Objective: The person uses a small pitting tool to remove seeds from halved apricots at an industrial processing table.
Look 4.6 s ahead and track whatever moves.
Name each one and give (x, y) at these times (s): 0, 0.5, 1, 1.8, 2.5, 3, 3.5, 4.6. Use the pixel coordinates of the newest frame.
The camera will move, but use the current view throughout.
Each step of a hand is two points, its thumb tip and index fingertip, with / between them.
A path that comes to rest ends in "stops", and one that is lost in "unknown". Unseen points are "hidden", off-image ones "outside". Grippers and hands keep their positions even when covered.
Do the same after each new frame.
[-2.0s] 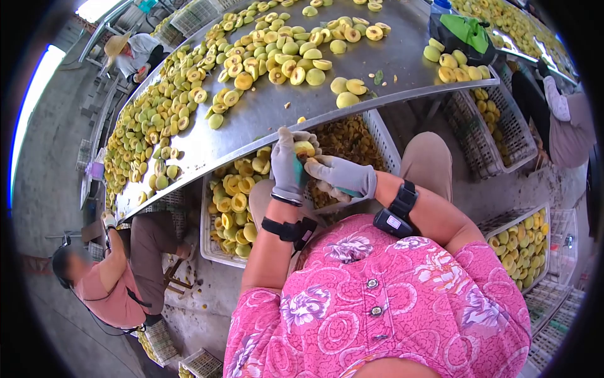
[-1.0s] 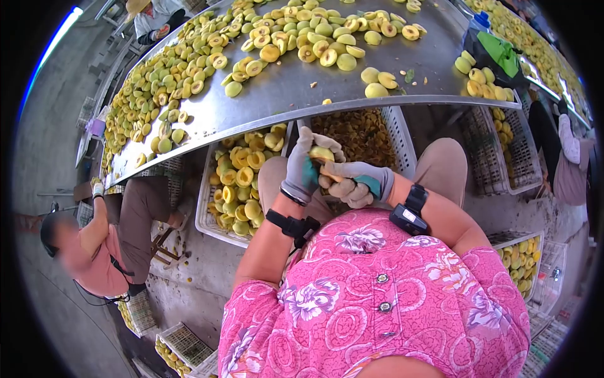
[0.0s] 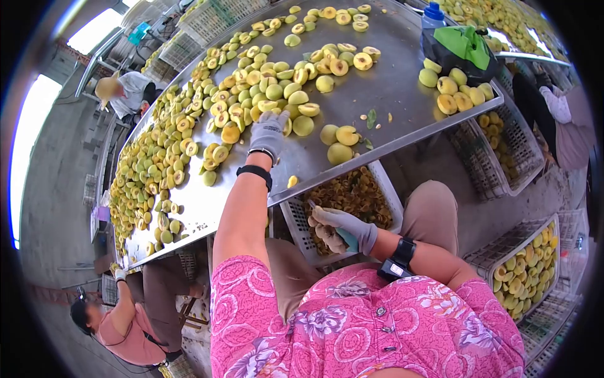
small pitting tool: (312, 206) (320, 215) (303, 219) (302, 237) (301, 250) (304, 269) (319, 232) (314, 210)
yellow apricot half: (285, 126) (279, 160) (290, 211) (294, 224) (296, 237) (293, 250) hidden hidden
yellow apricot half: (264, 130) (264, 130) (264, 130) (264, 130) (264, 130) (264, 130) (264, 130) (274, 183)
left hand: (282, 128)/(289, 109) (284, 155)/(281, 147) (268, 202)/(281, 192) (263, 208)/(291, 212) (261, 218)/(294, 223) (265, 227)/(293, 242) (223, 227)/(229, 226) (249, 174)/(265, 164)
right hand: (318, 208)/(317, 223) (316, 218)/(317, 226) (300, 227)/(302, 225) (301, 243)/(302, 246) (299, 252)/(309, 260) (301, 258)/(306, 276) (317, 223)/(322, 237) (313, 219)/(314, 223)

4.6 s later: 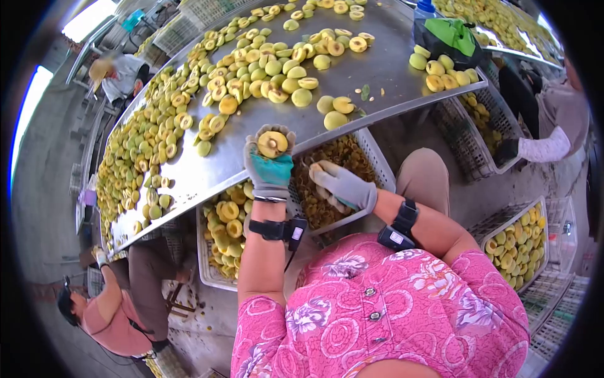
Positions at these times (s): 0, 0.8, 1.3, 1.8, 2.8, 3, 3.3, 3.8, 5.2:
small pitting tool: (311, 167) (305, 182) (302, 182) (304, 187) (305, 203) (307, 218) (303, 216) (320, 199) (317, 166)
yellow apricot half: (272, 144) (294, 177) (291, 178) (291, 184) (299, 197) (295, 205) (265, 213) hidden hidden
yellow apricot half: (277, 95) (277, 95) (277, 95) (277, 95) (277, 95) (277, 95) (277, 95) (277, 95) (307, 165)
left hand: (247, 136)/(263, 125) (269, 164)/(288, 157) (262, 163)/(288, 161) (260, 167)/(287, 167) (273, 164)/(300, 181) (277, 175)/(301, 193) (242, 185)/(260, 195) (254, 108)/(246, 110) (286, 154)/(296, 145)
right hand: (312, 175)/(311, 182) (304, 189)/(303, 179) (303, 192)/(299, 187) (302, 195)/(302, 186) (302, 209)/(312, 218) (302, 211)/(310, 228) (302, 202)/(307, 225) (318, 205)/(322, 200) (319, 171)/(311, 173)

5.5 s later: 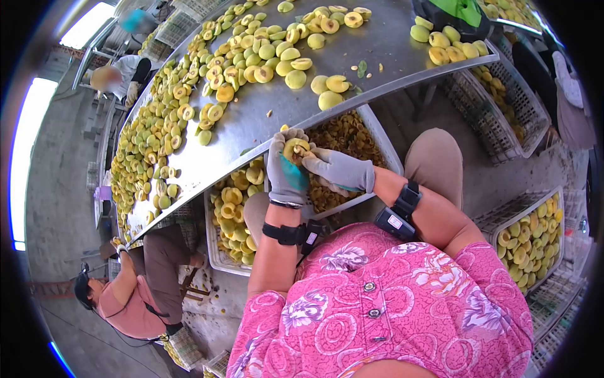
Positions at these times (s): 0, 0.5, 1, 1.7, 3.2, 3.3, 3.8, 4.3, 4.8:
small pitting tool: (304, 153) (305, 161) (302, 171) (294, 180) (299, 190) (300, 192) (296, 204) (314, 171) (319, 146)
yellow apricot half: (295, 149) (296, 153) (297, 162) (287, 171) (294, 179) (294, 181) (285, 190) hidden hidden
left hand: (276, 135)/(290, 130) (268, 135)/(295, 140) (270, 140)/(299, 151) (260, 151)/(285, 160) (268, 164)/(295, 166) (265, 164)/(294, 168) (256, 171)/(277, 180) (232, 141)/(229, 134) (302, 91)/(291, 77)
right hand: (306, 159)/(303, 162) (302, 166)/(302, 174) (299, 173)/(306, 184) (293, 179)/(302, 194) (296, 190)/(306, 203) (298, 190)/(309, 207) (295, 189)/(298, 211) (312, 167)/(313, 183) (317, 148)/(319, 165)

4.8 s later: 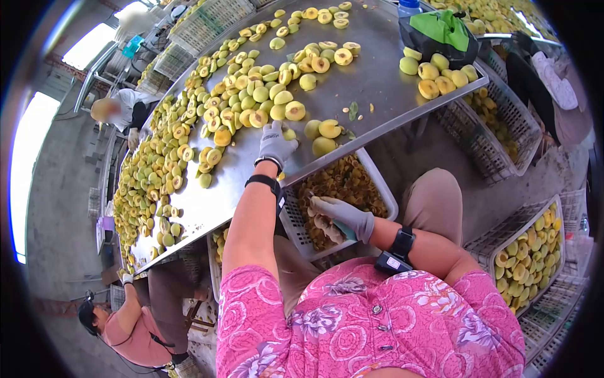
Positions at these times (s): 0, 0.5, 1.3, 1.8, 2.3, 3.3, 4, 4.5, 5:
small pitting tool: (313, 198) (301, 200) (294, 231) (294, 254) (282, 262) (210, 143) (352, 66) (234, 79) (264, 71)
yellow-green apricot half: (289, 135) (274, 185) (284, 225) (290, 246) (258, 246) hidden hidden hidden hidden
heap of unpitted apricot halves: (263, 92) (263, 92) (263, 92) (263, 92) (263, 92) (252, 98) (257, 92) (244, 103) (246, 101)
left hand: (296, 137)/(284, 123) (255, 183)/(264, 170) (250, 214)/(273, 209) (267, 219)/(293, 226) (238, 227)/(256, 230) (210, 203)/(211, 205) stops
right hand: (312, 200)/(314, 215) (303, 211)/(306, 215) (290, 238)/(298, 230) (289, 255)/(302, 263) (283, 250)/(287, 271) (213, 145)/(210, 134) (349, 81)/(349, 70) (233, 81)/(234, 77) (259, 75)/(252, 63)

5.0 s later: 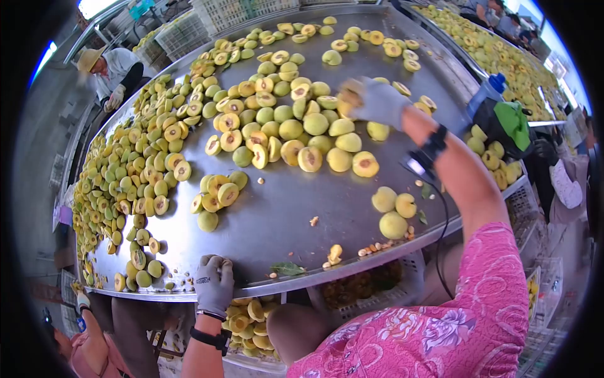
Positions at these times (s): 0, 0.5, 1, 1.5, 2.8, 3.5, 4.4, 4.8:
small pitting tool: (348, 98) (448, 94) (340, 113) (357, 276) (333, 283) stops
heap of unpitted apricot halves: (294, 123) (317, 120) (310, 135) (290, 155) stops
heap of pitted apricot halves: (249, 326) (249, 326) (249, 326) (244, 327) (244, 316) (230, 312) (241, 322) (246, 311)
left hand: (229, 262)/(228, 263) (230, 261)/(226, 264) (220, 260)/(219, 259) (256, 332)/(222, 325) (239, 332)/(225, 322) (283, 281)/(272, 262) (253, 347)/(234, 340) (231, 331)/(214, 326)
right hand: (339, 102)/(333, 80) (436, 98)/(439, 92) (335, 118)/(339, 104) (348, 280)/(339, 264) (336, 281)/(319, 276) (328, 286)/(320, 274) stops

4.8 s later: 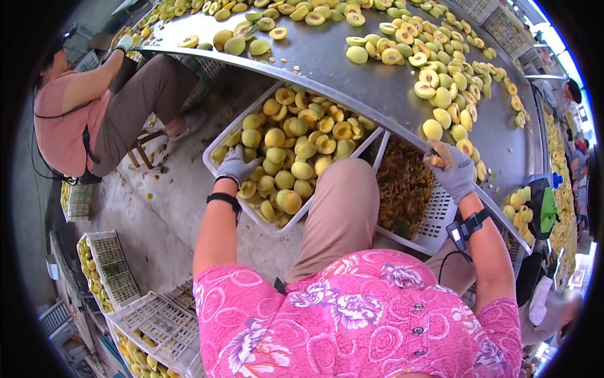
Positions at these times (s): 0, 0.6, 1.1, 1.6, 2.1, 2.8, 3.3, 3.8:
left hand: (257, 155)/(240, 142) (299, 125)/(287, 106) (339, 99)/(336, 95) (305, 179)/(308, 160) (304, 171)/(301, 154) (359, 116)/(355, 113) (317, 126)/(310, 102) (292, 208)/(293, 195)

